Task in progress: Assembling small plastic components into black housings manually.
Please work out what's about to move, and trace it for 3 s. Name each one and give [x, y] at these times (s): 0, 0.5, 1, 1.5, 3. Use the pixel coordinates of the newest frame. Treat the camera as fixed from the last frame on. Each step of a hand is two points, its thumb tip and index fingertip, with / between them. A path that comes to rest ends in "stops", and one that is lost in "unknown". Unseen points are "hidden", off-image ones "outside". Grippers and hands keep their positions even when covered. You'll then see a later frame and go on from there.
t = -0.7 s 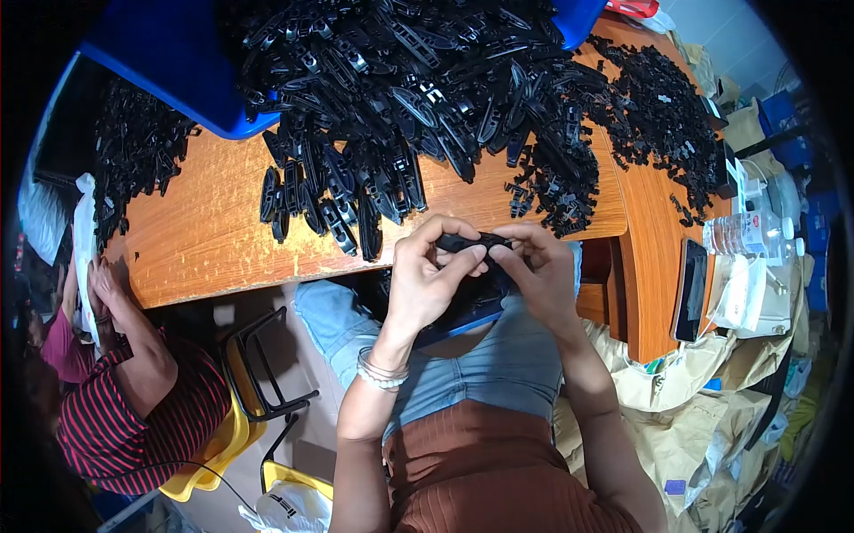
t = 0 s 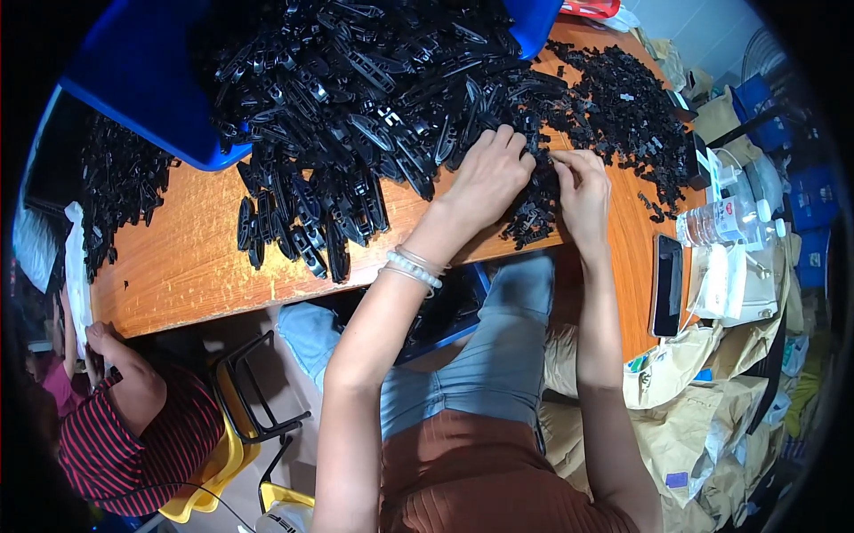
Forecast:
black oval plastic housing: hidden [468, 158] [440, 219] [444, 254] hidden
small black plastic insert: hidden hidden [522, 181] [459, 248] hidden
left hand: [505, 176]/[522, 161] [472, 167]/[459, 148] [434, 234]/[425, 211] [445, 270]/[439, 244] [483, 153]/[478, 135]
right hand: [565, 163]/[561, 152] [541, 149]/[544, 143] [539, 182]/[531, 168] [481, 247]/[479, 234] [542, 166]/[542, 159]

